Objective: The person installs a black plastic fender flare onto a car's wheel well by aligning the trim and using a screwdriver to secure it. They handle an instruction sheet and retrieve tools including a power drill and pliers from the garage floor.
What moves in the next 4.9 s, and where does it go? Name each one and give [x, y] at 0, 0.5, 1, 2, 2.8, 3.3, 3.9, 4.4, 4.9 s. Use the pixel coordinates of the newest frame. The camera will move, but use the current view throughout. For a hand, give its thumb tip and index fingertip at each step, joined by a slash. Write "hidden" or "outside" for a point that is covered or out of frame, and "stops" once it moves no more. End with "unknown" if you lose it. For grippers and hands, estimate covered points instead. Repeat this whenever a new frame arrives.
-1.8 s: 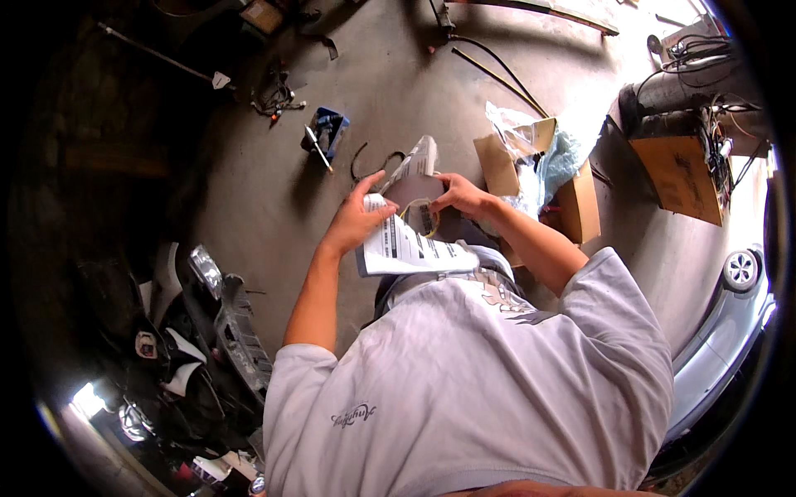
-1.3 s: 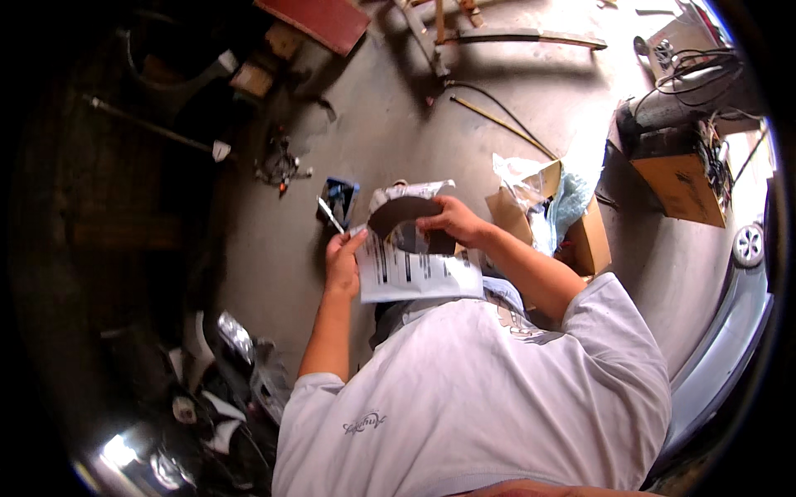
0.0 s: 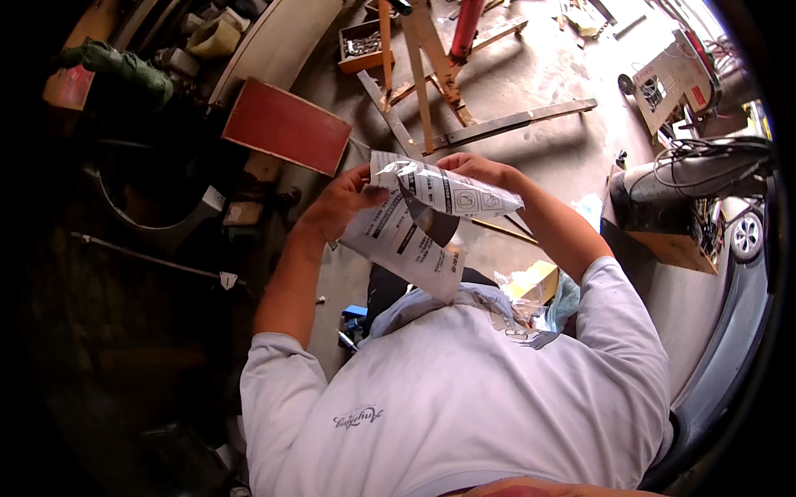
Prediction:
printed plastic bag: [417, 214] [309, 138] [265, 117] [304, 32] outside outside outside outside hidden
left hand: [390, 195]/[395, 173] [261, 126]/[313, 134] [242, 88]/[280, 106] [287, 32]/[296, 34] outside outside outside outside outside
right hand: [441, 177]/[431, 182] [349, 99]/[349, 102] [298, 107]/[294, 93] [337, 27]/[336, 29] outside outside outside outside outside

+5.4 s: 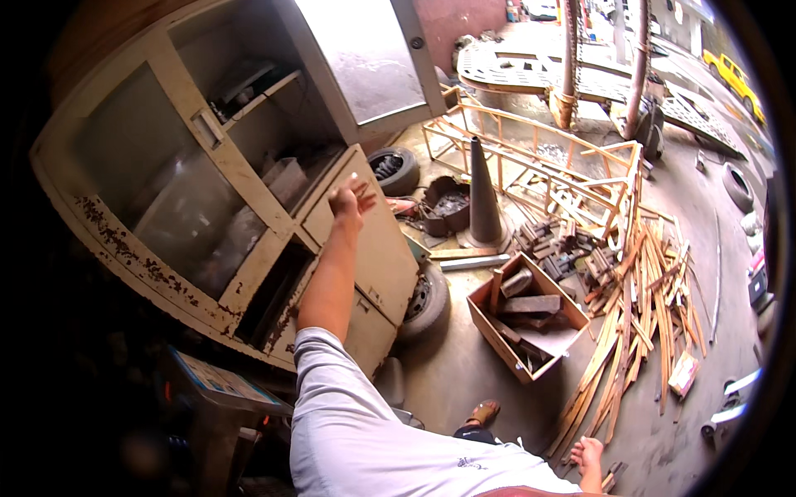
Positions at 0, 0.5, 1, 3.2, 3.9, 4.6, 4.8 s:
left hand: [358, 177]/[359, 180] [523, 428]/[520, 430] [632, 489]/[636, 482] unknown
right hand: [584, 440]/[583, 443] outside outside unknown

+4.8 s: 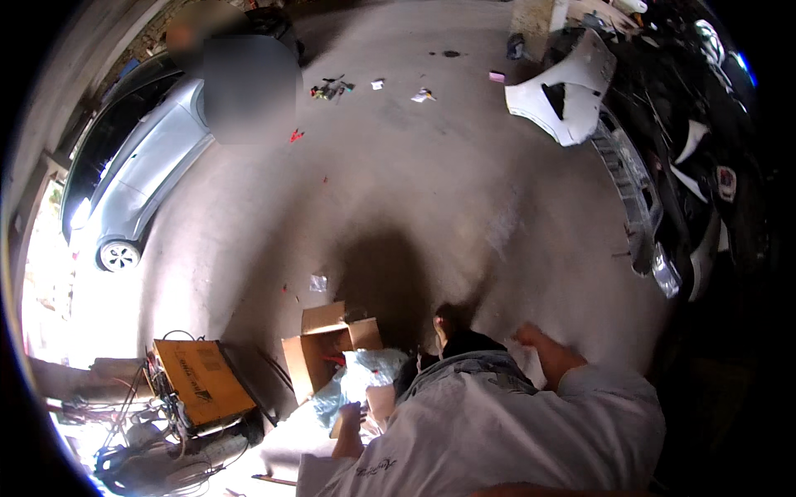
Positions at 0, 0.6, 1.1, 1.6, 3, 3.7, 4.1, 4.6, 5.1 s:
green cordless drill: [328, 91] [328, 91] [328, 91] [328, 91] [328, 91] [328, 91] [312, 98] [317, 36] [389, 36]
left hand: [359, 398]/[361, 400] [336, 247]/[331, 243] [316, 115]/[319, 119] [302, 142]/[307, 146] [296, 62]/[297, 68] [326, 111]/[322, 119] [318, 98]/[317, 100] [319, 31]/[318, 35] [333, 84]/[333, 87]
right hand: [511, 338]/[517, 335] [442, 186]/[445, 188] [461, 139]/[463, 139] [352, 19]/[353, 21] [317, 36]/[318, 36] [323, 54]/[324, 56] [329, 60]/[332, 61] [313, 34]/[316, 39] [380, 37]/[383, 35]

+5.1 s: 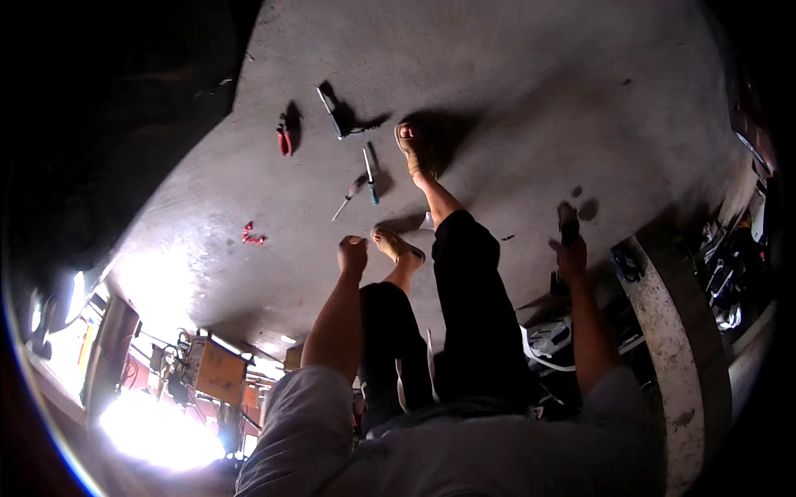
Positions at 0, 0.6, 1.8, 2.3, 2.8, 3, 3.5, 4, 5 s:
green cordless drill: [568, 239] hidden [612, 214] [687, 51] hidden hidden hidden hidden hidden
left hand: [365, 238]/[361, 241] [349, 192]/[346, 189] unknown
right hand: [554, 240]/[565, 237] [406, 126]/[408, 130] [575, 196]/[586, 204] [647, 61]/[666, 82] unknown

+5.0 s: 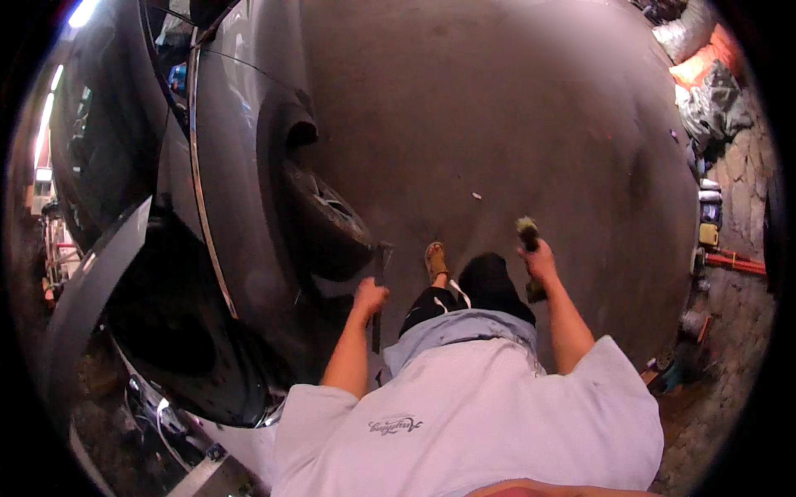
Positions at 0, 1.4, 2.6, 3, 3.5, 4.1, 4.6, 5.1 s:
green cordless drill: [530, 246] [390, 90] [386, 79] stops
long-handled metal hammer: [378, 292] [374, 130] [387, 99] stops
left hand: [384, 292]/[379, 290] [384, 141]/[381, 148] [333, 128]/[332, 142] [310, 131]/[302, 140] [311, 131]/[304, 141] [303, 132]/[298, 140] [305, 125]/[298, 132] [307, 125]/[300, 133]
right hand: [520, 249]/[529, 246] [395, 102]/[400, 90] [352, 106]/[355, 102] [308, 97]/[307, 96] [323, 97]/[322, 92] [387, 102]/[391, 95] [397, 108]/[400, 101] [383, 132]/[390, 134]

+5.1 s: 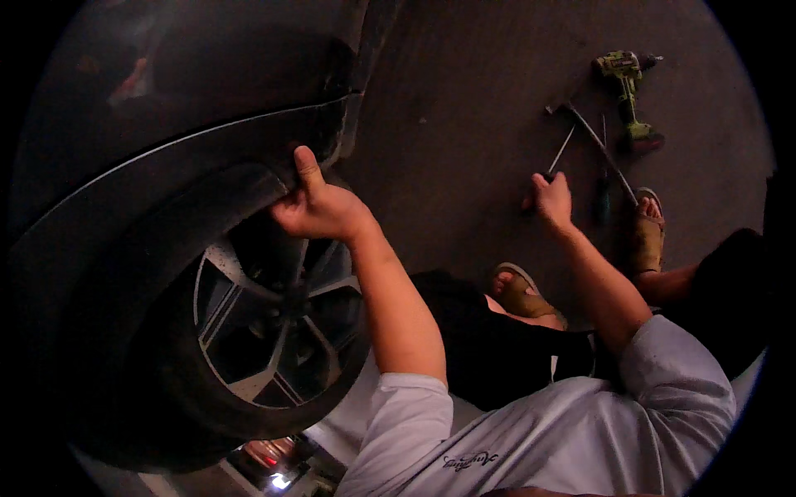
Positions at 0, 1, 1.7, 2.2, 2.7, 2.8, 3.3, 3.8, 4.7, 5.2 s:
red and black handled screwdriver: [551, 170] [421, 141] [412, 123] [389, 157] [410, 129] [434, 119] [389, 165] [396, 137] [332, 170] [377, 156]
left hand: [295, 147]/[276, 156] [295, 157]/[279, 160] [295, 179]/[279, 187] [300, 163]/[280, 170] [298, 164]/[278, 173] [299, 162]/[278, 168] [299, 159]/[275, 169] [300, 156]/[280, 165] [296, 147]/[257, 157] [299, 146]/[257, 163]
right hand: [533, 177]/[541, 184] [445, 175]/[439, 165] [450, 162]/[440, 152] [411, 194]/[408, 179] [445, 169]/[439, 157] [468, 162]/[462, 149] [426, 208]/[421, 193] [442, 181]/[444, 175] [332, 226]/[340, 198] [398, 197]/[410, 185]

